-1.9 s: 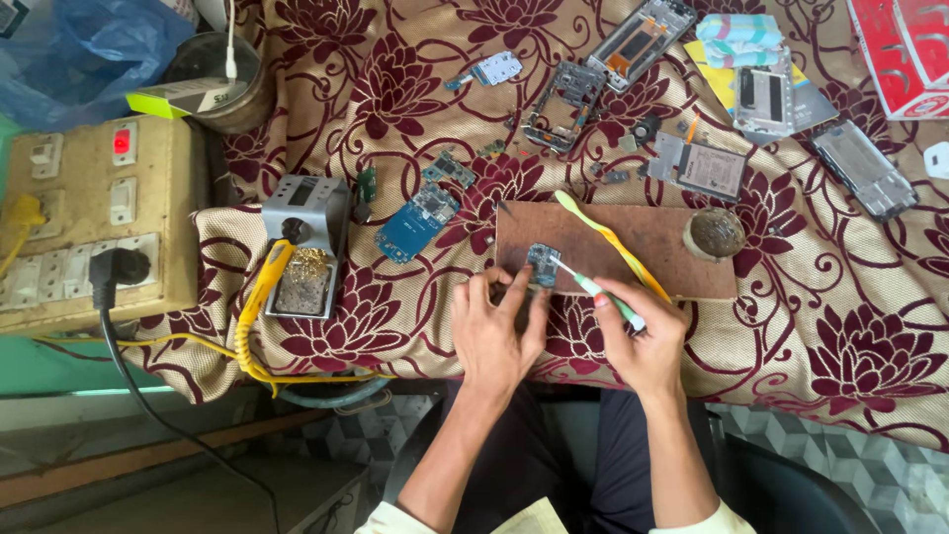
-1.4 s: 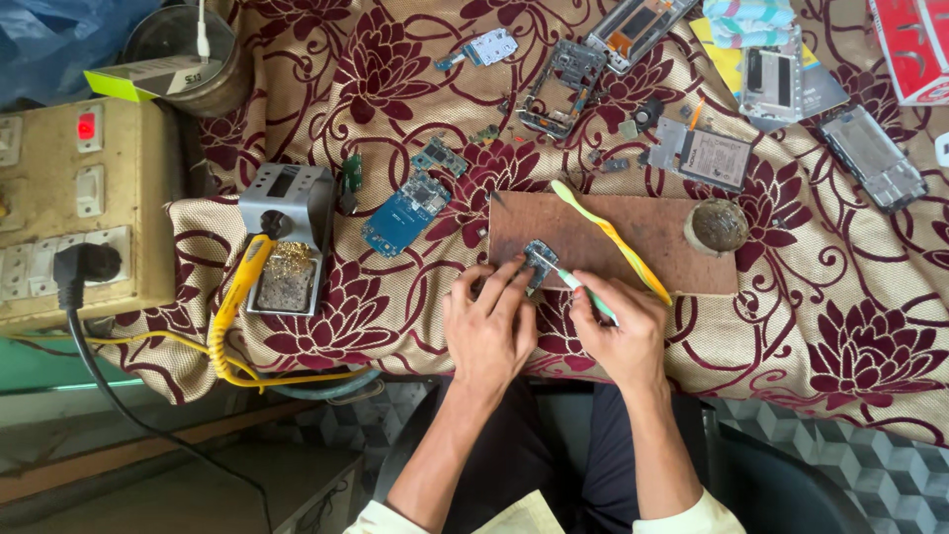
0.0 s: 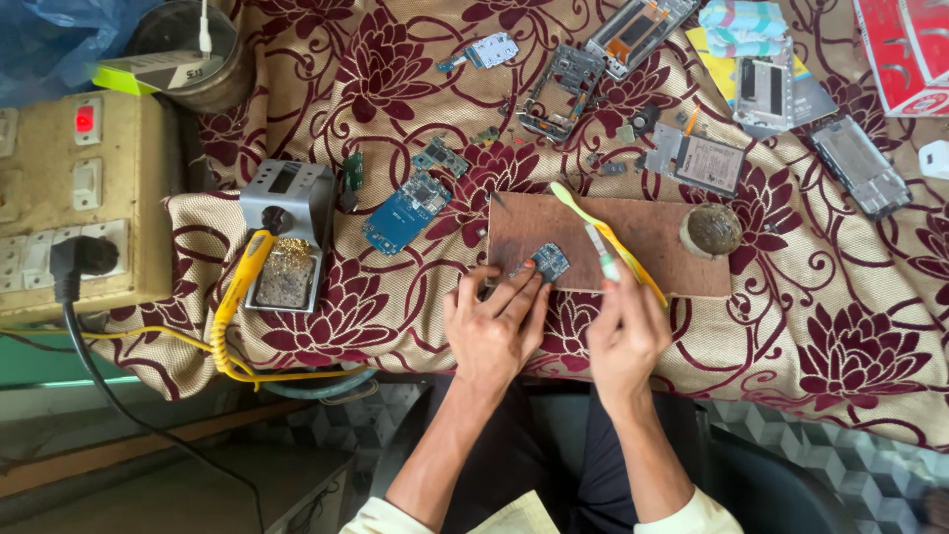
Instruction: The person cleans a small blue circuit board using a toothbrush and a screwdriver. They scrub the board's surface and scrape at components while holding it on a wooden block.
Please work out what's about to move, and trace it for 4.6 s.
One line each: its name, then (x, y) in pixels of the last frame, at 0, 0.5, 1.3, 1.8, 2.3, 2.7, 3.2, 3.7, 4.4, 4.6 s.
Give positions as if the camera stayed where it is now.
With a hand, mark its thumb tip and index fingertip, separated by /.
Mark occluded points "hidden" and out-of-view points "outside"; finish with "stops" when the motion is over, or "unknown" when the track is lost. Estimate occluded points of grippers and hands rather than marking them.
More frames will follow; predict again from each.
green-handled screwdriver: (601, 249) (599, 306) (593, 286) (609, 306) (607, 300) (608, 302) (589, 272) (593, 242) (610, 301) (608, 303)
right hand: (613, 281)/(619, 255) (588, 301)/(599, 290) (654, 292)/(598, 276) (592, 290)/(587, 285) (587, 283)/(585, 284) (589, 286)/(587, 286) (563, 263)/(573, 267) (561, 253)/(568, 260) (589, 285)/(583, 282) (587, 283)/(582, 282)

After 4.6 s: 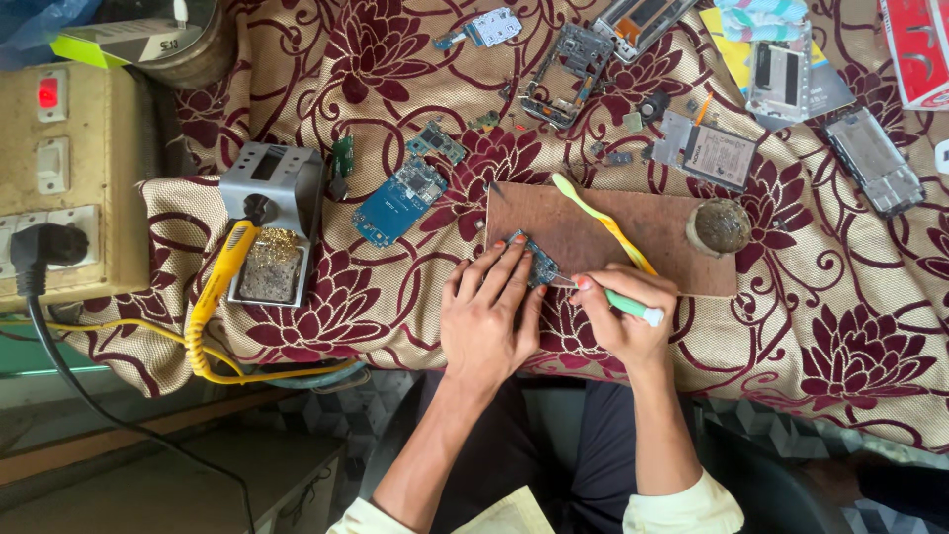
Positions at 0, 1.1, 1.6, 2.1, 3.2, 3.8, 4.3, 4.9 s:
green-handled screwdriver: (608, 297) (607, 318) (604, 326) (597, 328) stops
left hand: (538, 290)/(526, 254) (530, 282)/(526, 264) stops
right hand: (586, 275)/(581, 274) (589, 301)/(587, 292) (594, 320)/(585, 299) (586, 321)/(583, 310) (588, 316)/(583, 311) (577, 321)/(575, 307) (593, 316)/(587, 310) (586, 315)/(580, 304)

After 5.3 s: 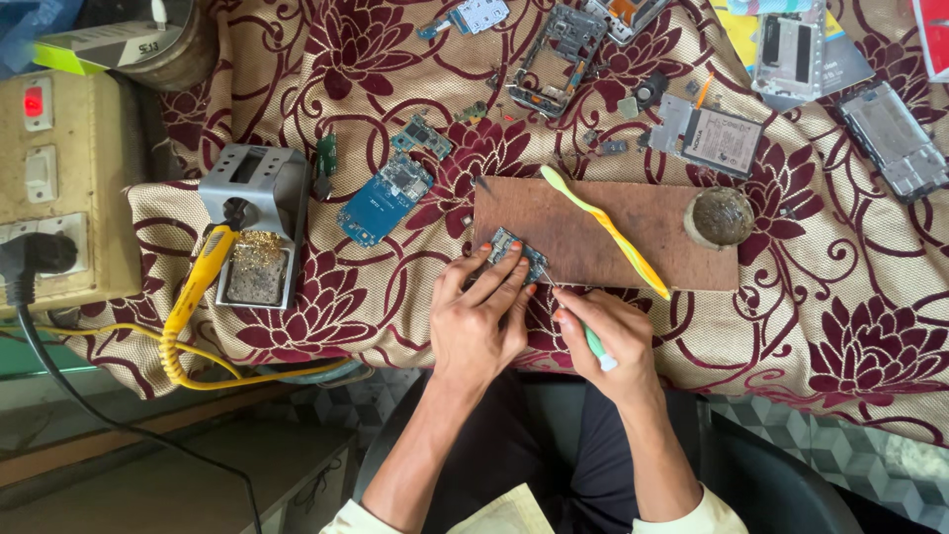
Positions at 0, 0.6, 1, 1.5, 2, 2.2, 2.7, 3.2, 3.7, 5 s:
green-handled screwdriver: (584, 325) (605, 294) (599, 260) (601, 269) (563, 220) (509, 219) (560, 352) (599, 338) (597, 332) (588, 340)
left hand: (528, 287)/(521, 262) (538, 290)/(523, 271) (535, 291)/(527, 271) (533, 289)/(524, 271) (544, 301)/(528, 279) (549, 304)/(525, 278) (542, 298)/(529, 276) stops
right hand: (566, 309)/(561, 287) (591, 302)/(595, 277) (579, 257)/(583, 253) (578, 255)/(583, 253) (538, 245)/(544, 246) (509, 242)/(533, 242) (540, 319)/(542, 316) (589, 323)/(568, 312) (585, 323)/(579, 307) (580, 307)/(585, 290)

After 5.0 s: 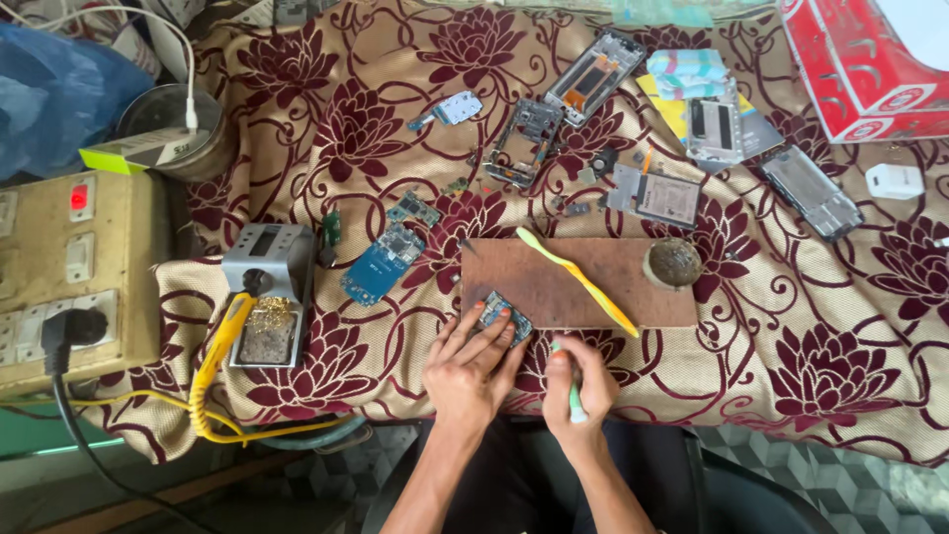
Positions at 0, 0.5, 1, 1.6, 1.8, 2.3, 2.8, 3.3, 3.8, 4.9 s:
green-handled screwdriver: (569, 380) (585, 317) (586, 318) (580, 323) (582, 343) (572, 369) (569, 378) (572, 376) (562, 381) (584, 371)
right hand: (559, 350)/(562, 335) (576, 313)/(568, 310) (570, 312)/(562, 312) (561, 327)/(554, 317) (564, 350)/(554, 338) (546, 365)/(544, 349) (553, 360)/(541, 353) (555, 362)/(543, 354) (542, 369)/(546, 357) (565, 354)/(554, 357)

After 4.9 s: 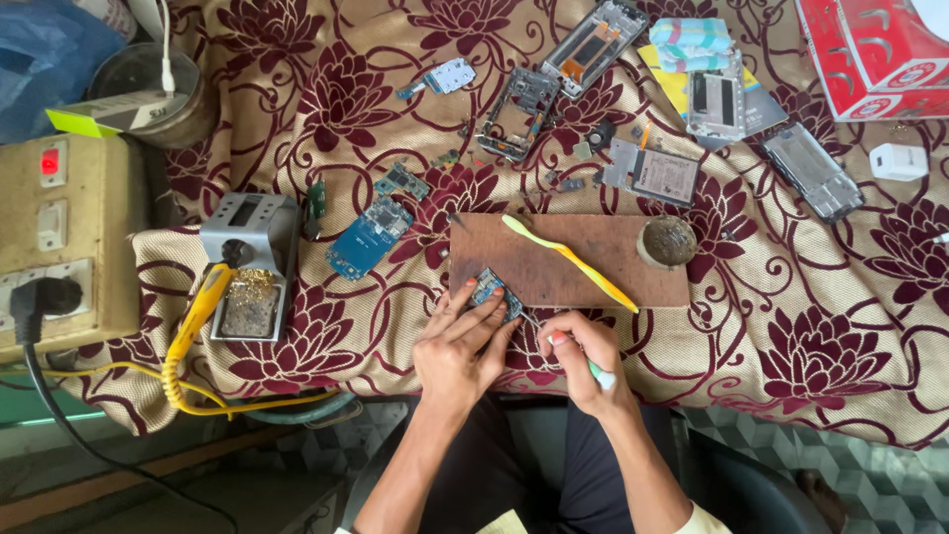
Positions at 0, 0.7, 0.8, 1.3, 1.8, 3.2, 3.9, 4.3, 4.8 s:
small blue circuit board: (495, 297) (495, 294) (495, 293) (501, 296) (496, 298) (517, 308) (517, 320) (518, 313) (514, 320)
green-handled screwdriver: (577, 353) (547, 364) (541, 366) (560, 347) (556, 352) (560, 326) (556, 329) (554, 324) (547, 322)
left hand: (511, 323)/(501, 308) (508, 322)/(501, 307) (508, 320)/(503, 304) (514, 325)/(510, 296) (512, 323)/(509, 306) (530, 332)/(504, 298) (513, 315)/(477, 309) (509, 326)/(500, 343) (508, 317)/(511, 354)
right hand: (558, 336)/(547, 338) (526, 347)/(525, 343) (522, 357)/(519, 346) (541, 344)/(560, 328) (536, 341)/(553, 332) (550, 324)/(546, 306) (542, 327)/(546, 324) (542, 325)/(546, 322) (539, 322)/(542, 311)

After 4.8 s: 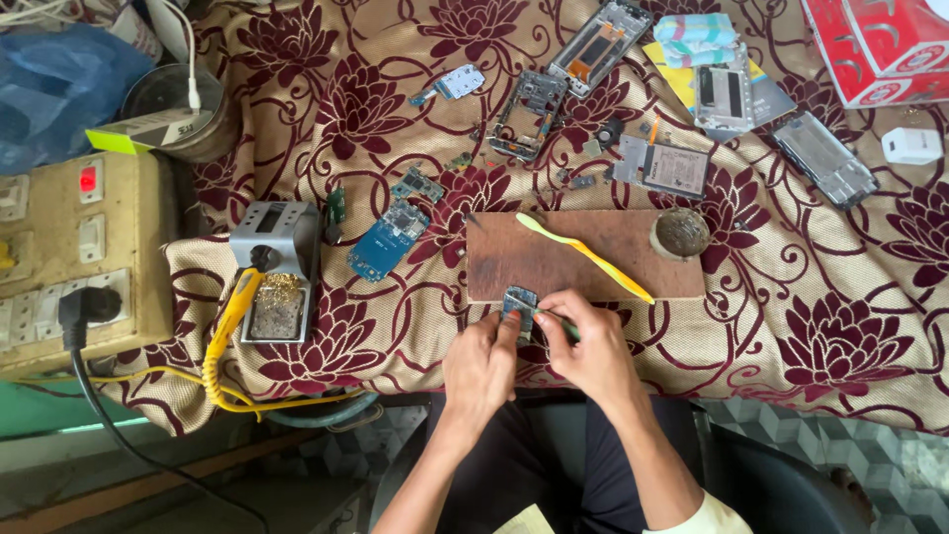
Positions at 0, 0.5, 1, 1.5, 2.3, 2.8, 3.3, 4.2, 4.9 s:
small blue circuit board: (517, 314) (519, 307) (511, 314) (513, 329) (521, 331) (527, 336) (527, 340) (509, 360) (537, 359)
green-handled screwdriver: (550, 316) (544, 320) (562, 303) (560, 314) (556, 324) (560, 331) (556, 334) (539, 346) (569, 348)
left hand: (512, 311)/(516, 348) (507, 308)/(510, 329) (499, 315)/(509, 349) (499, 320)/(507, 364) (530, 338)/(512, 355) (532, 348)/(512, 365) (533, 350)/(514, 367) (520, 365)/(505, 360) (548, 364)/(527, 373)
right hand: (542, 316)/(545, 305) (541, 318)/(544, 318) (557, 298)/(561, 291) (558, 309)/(560, 299) (534, 324)/(536, 307) (545, 329)/(542, 316) (541, 331)/(543, 320) (528, 354)/(529, 333) (554, 348)/(558, 331)

